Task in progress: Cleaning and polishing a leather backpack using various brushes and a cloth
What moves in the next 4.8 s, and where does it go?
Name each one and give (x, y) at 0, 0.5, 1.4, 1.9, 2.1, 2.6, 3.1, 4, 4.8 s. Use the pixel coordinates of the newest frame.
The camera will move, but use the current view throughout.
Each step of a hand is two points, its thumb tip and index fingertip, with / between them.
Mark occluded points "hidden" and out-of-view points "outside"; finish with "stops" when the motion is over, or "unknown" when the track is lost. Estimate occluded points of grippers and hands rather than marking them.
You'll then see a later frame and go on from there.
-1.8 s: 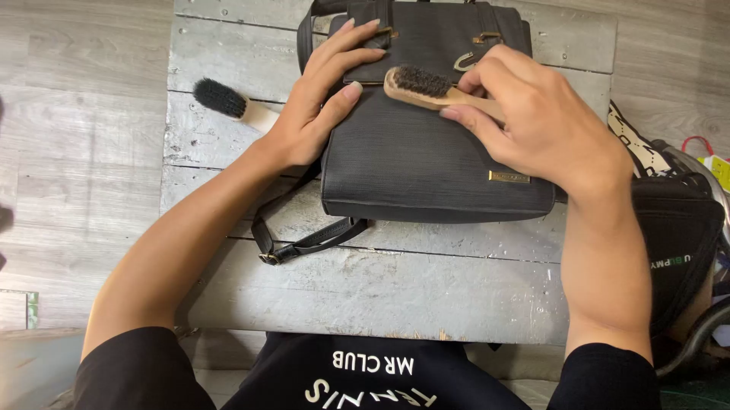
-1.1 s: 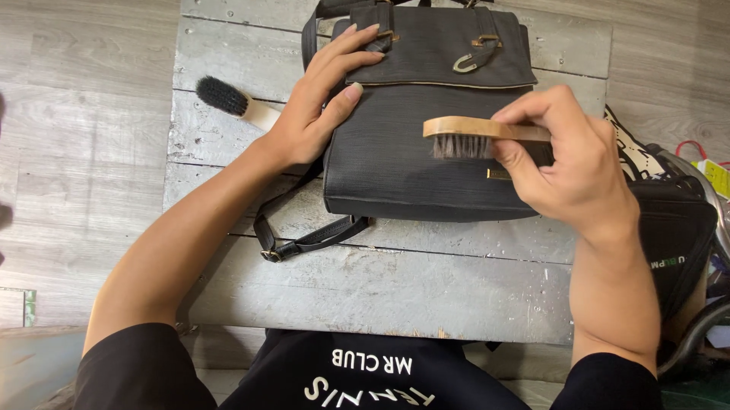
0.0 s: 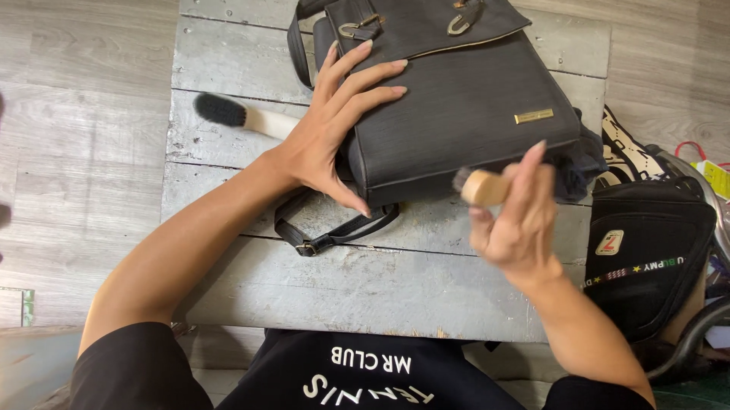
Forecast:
small wooden brush: (488, 189) (471, 205) (458, 191) (429, 208) (483, 179) (462, 190) (444, 203) (508, 181) (375, 297)
white brush with gray grip: (251, 118) (251, 118) (251, 118) (251, 118) (251, 118) (251, 118) (251, 118) (271, 118) (361, 184)
left hand: (368, 219)/(399, 92) (372, 193)/(398, 85) (374, 199)/(398, 87) (374, 200)/(400, 87) (374, 200)/(398, 87) (372, 202)/(399, 88) (375, 202)/(399, 88) (264, 134)/(259, 106) (358, 207)/(369, 182)
right hand: (479, 208)/(534, 158) (468, 201)/(484, 195) (467, 206)/(463, 208) (436, 221)/(430, 226) (489, 196)/(478, 207) (455, 211)/(452, 215) (455, 212)/(450, 222) (493, 195)/(486, 203) (377, 306)/(392, 287)

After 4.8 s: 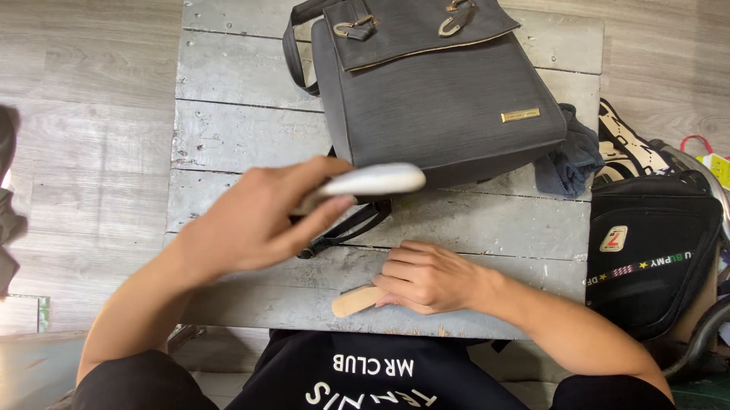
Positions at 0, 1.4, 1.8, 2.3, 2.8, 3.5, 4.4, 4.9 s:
white brush with gray grip: (348, 184) (426, 232) (429, 199) (420, 205) (477, 166) (476, 168) (419, 203) (435, 195)
left hand: (347, 206)/(357, 183) (404, 289)/(412, 234) (356, 208)/(376, 113) (357, 208)/(372, 108) stops
right hand: (374, 305)/(389, 286) (427, 253)/(424, 215) (436, 233)/(427, 229) (436, 240)/(427, 246) (484, 200)/(470, 211) (483, 203)/(464, 214) (435, 236)/(428, 243) (444, 231)/(439, 244)

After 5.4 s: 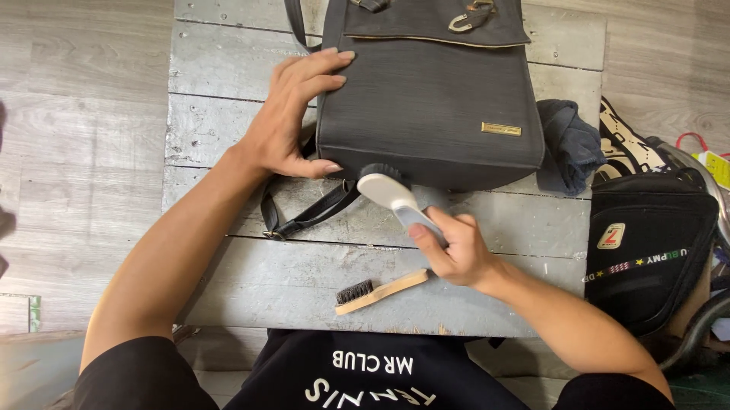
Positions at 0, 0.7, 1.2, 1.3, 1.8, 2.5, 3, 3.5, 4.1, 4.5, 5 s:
white brush with gray grip: (403, 204) (398, 207) (422, 198) (427, 192) (404, 200) (392, 208) (427, 192) (419, 196) (421, 195) (405, 202) (470, 179)
right hand: (414, 233)/(421, 244) (412, 238)/(414, 242) (439, 220)/(449, 237) (442, 219)/(457, 237) (422, 227)/(422, 232) (410, 233)/(405, 230) (445, 220)/(449, 234) (429, 226)/(433, 230) (434, 222)/(435, 229) (417, 230)/(415, 232) (474, 210)/(455, 215)

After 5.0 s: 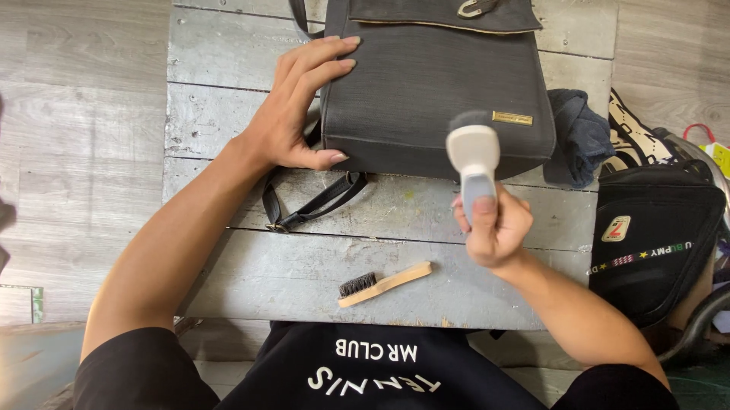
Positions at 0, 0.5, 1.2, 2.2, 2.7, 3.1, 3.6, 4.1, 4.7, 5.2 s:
dark gray leather backpack: (435, 75) (435, 73) (437, 72) (439, 72) (439, 70) (438, 73) (438, 71) (449, 57) (453, 58) (455, 59)
white brush with gray grip: (476, 171) (411, 192) (424, 185) (445, 177) (432, 181) (431, 183) (432, 183) (470, 154) (419, 185) (467, 152)
left hand: (343, 159)/(351, 67) (343, 158)/(351, 67) (343, 159)/(351, 66) (343, 160)/(351, 67) (343, 160)/(351, 65) (343, 159)/(351, 66) (343, 160)/(351, 66) (360, 165)/(366, 77) stops
right hand: (480, 202)/(460, 208) (426, 218)/(425, 225) (438, 216)/(428, 218) (455, 208)/(444, 213) (446, 215)/(434, 217) (442, 209)/(438, 216) (449, 204)/(465, 213) (490, 181)/(479, 196) (430, 216)/(439, 224) (479, 183)/(477, 200)

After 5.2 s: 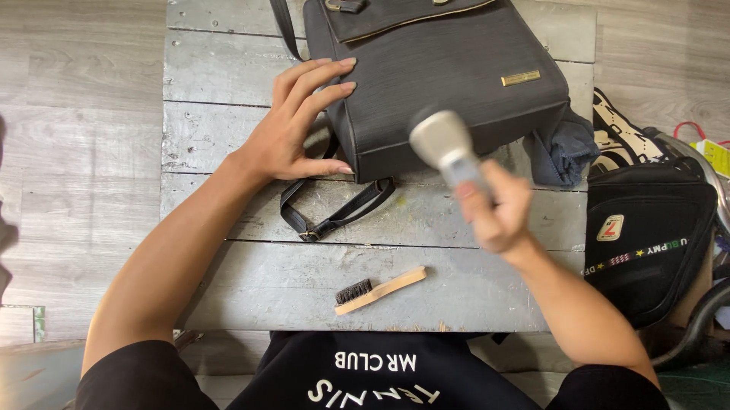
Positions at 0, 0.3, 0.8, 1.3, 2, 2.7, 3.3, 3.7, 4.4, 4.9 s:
white brush with gray grip: (454, 157) (428, 175) (426, 177) (472, 149) (511, 126) (517, 124) (512, 117) (504, 121) (491, 135) (498, 132)
right hand: (466, 187)/(465, 203) (433, 211)/(435, 215) (433, 210)/(441, 218) (475, 182)/(473, 190) (509, 161)/(498, 184) (525, 155)/(503, 177) (519, 154)/(491, 169) (509, 152)/(490, 172) (489, 167)/(481, 192) (497, 164)/(484, 189)

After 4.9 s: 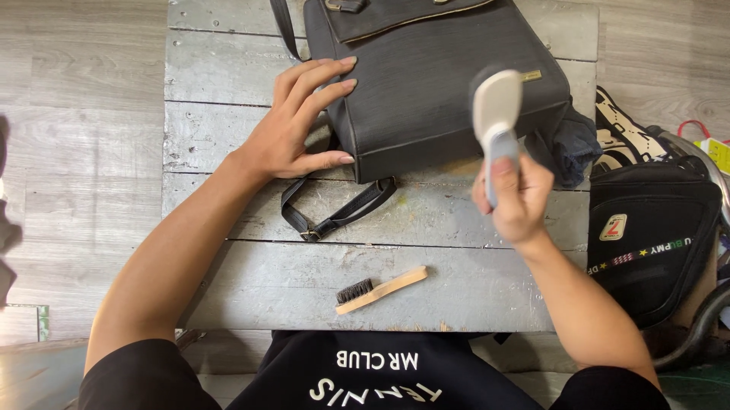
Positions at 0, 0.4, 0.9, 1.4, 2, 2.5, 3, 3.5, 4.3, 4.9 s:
white brush with gray grip: (498, 131) (502, 128) (524, 116) (498, 130) (475, 141) (475, 141) (494, 128) (499, 130) (509, 126) (526, 116)
right hand: (498, 163)/(485, 189) (504, 159)/(493, 190) (523, 148)/(507, 171) (495, 162)/(479, 183) (473, 173)/(462, 193) (492, 169)/(470, 200) (511, 154)/(485, 187) (503, 158)/(497, 187) (512, 155)/(503, 182) (525, 148)/(512, 174)

